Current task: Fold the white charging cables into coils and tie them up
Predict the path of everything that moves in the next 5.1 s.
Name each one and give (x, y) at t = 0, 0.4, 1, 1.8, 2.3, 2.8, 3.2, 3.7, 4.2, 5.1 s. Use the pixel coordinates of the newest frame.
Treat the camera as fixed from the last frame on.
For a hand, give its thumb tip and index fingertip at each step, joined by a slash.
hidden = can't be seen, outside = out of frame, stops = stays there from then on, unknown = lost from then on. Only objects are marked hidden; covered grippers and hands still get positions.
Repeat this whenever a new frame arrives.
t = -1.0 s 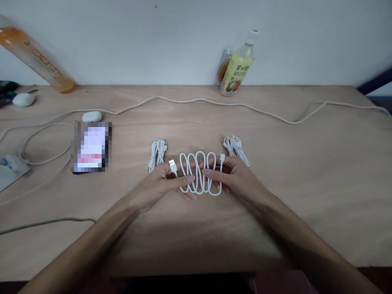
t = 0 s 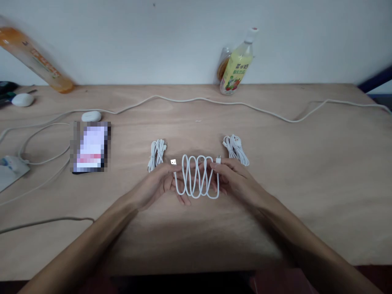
left hand: (185, 165)/(204, 169) (192, 167)/(203, 176) (194, 168)/(199, 182) (194, 169)/(200, 181) (195, 167)/(201, 171) (203, 179)/(203, 167) (201, 181)/(202, 165) (203, 180)/(203, 167) (202, 186)/(202, 177) (202, 186)/(207, 176)
right hand: (203, 161)/(208, 182) (202, 161)/(210, 183) (202, 162)/(211, 183) (201, 163)/(206, 181) (205, 159)/(202, 180) (206, 159)/(205, 181) (203, 160)/(194, 179) (202, 160)/(198, 179) (198, 163)/(202, 178) (198, 163)/(202, 178)

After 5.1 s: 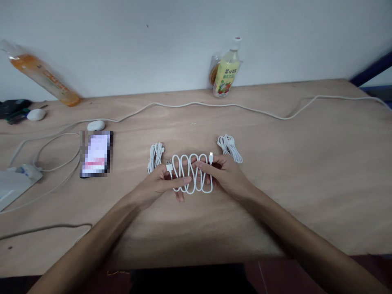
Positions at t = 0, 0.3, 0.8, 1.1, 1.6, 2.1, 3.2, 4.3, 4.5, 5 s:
left hand: (196, 183)/(202, 174) (198, 189)/(203, 173) (200, 197)/(203, 168) (200, 199)/(202, 176) (201, 196)/(203, 168) (200, 190)/(204, 170) (179, 158)/(199, 169) (176, 155)/(198, 168) (179, 158)/(198, 165) (185, 163)/(199, 167)
right hand: (192, 162)/(197, 176) (191, 164)/(193, 174) (191, 164)/(198, 175) (191, 165)/(196, 174) (191, 164)/(194, 172) (192, 164)/(195, 174) (192, 162)/(197, 174) (199, 151)/(197, 172) (194, 160)/(197, 174) (194, 160)/(196, 177)

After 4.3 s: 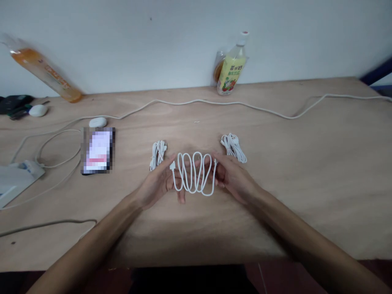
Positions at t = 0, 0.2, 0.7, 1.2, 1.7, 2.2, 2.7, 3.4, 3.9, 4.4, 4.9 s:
white USB charging cable: (194, 172) (193, 171) (193, 172) (193, 171) (192, 171) (188, 173) (190, 176) (197, 203) (201, 183) (196, 189) (200, 183)
left hand: (179, 153)/(201, 167) (182, 157)/(201, 164) (189, 162)/(202, 166) (194, 170)/(202, 165) (200, 182)/(205, 167) (209, 193)/(207, 179) (200, 194)/(205, 177) unknown
right hand: (203, 149)/(200, 171) (198, 159)/(201, 174) (198, 159)/(199, 176) (196, 160)/(192, 174) (197, 160)/(193, 172) (194, 165)/(197, 187) (186, 177)/(190, 181) (187, 201)/(190, 210) (201, 167)/(208, 187) (198, 175)/(199, 189) (199, 167)/(204, 188)

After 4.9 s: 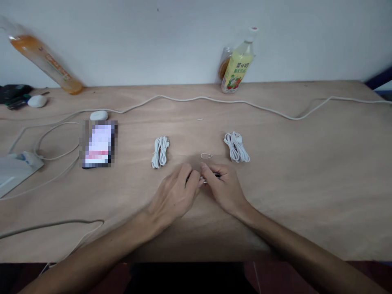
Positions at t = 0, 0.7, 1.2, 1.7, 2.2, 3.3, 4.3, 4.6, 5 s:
left hand: (200, 180)/(198, 183) (198, 179)/(197, 183) (198, 179)/(197, 183) (194, 172)/(197, 182) (193, 170)/(195, 181) (198, 172)/(197, 187) (210, 175)/(202, 192) (210, 176)/(196, 188) (211, 178)/(195, 191)

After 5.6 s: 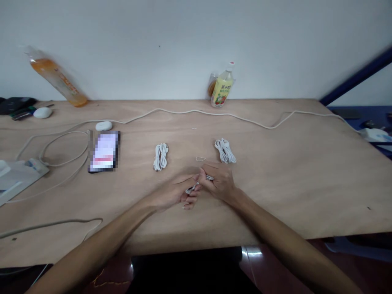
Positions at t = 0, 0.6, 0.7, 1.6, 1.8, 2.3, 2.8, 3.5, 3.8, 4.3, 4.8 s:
white USB charging cable: (197, 185) (198, 181) (197, 178) (180, 160) (180, 160) (188, 161) (196, 168) (195, 169) (196, 169) (200, 176) (201, 175)
left hand: (207, 176)/(196, 189) (205, 174)/(195, 186) (204, 172)/(194, 184) (185, 152)/(180, 169) (185, 152)/(180, 168) (192, 158)/(190, 171) (201, 169)/(197, 180) (199, 167)/(195, 179) (200, 168)/(196, 181) (204, 173)/(201, 188) (201, 172)/(198, 189)
right hand: (200, 169)/(205, 184) (199, 166)/(201, 178) (200, 164)/(198, 174) (202, 159)/(199, 159) (201, 159)/(198, 160) (193, 156)/(191, 162) (187, 163)/(196, 169) (187, 163)/(193, 163) (187, 163)/(194, 167) (187, 167)/(197, 171) (192, 162)/(200, 173)

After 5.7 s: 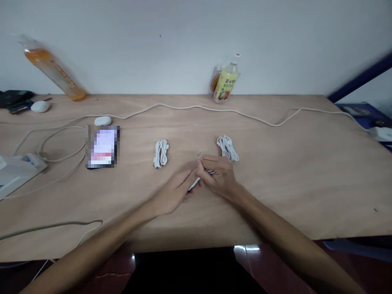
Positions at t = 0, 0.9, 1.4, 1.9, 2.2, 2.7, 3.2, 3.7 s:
white USB charging cable: (200, 179) (199, 171) (199, 171) (200, 171) (204, 166) (202, 168) stops
right hand: (198, 160)/(207, 179) (201, 155)/(211, 171) (199, 157)/(210, 172) (200, 155)/(211, 171) (198, 154)/(207, 170) (203, 152)/(212, 169) (202, 153)/(211, 169) (202, 154)/(208, 171)

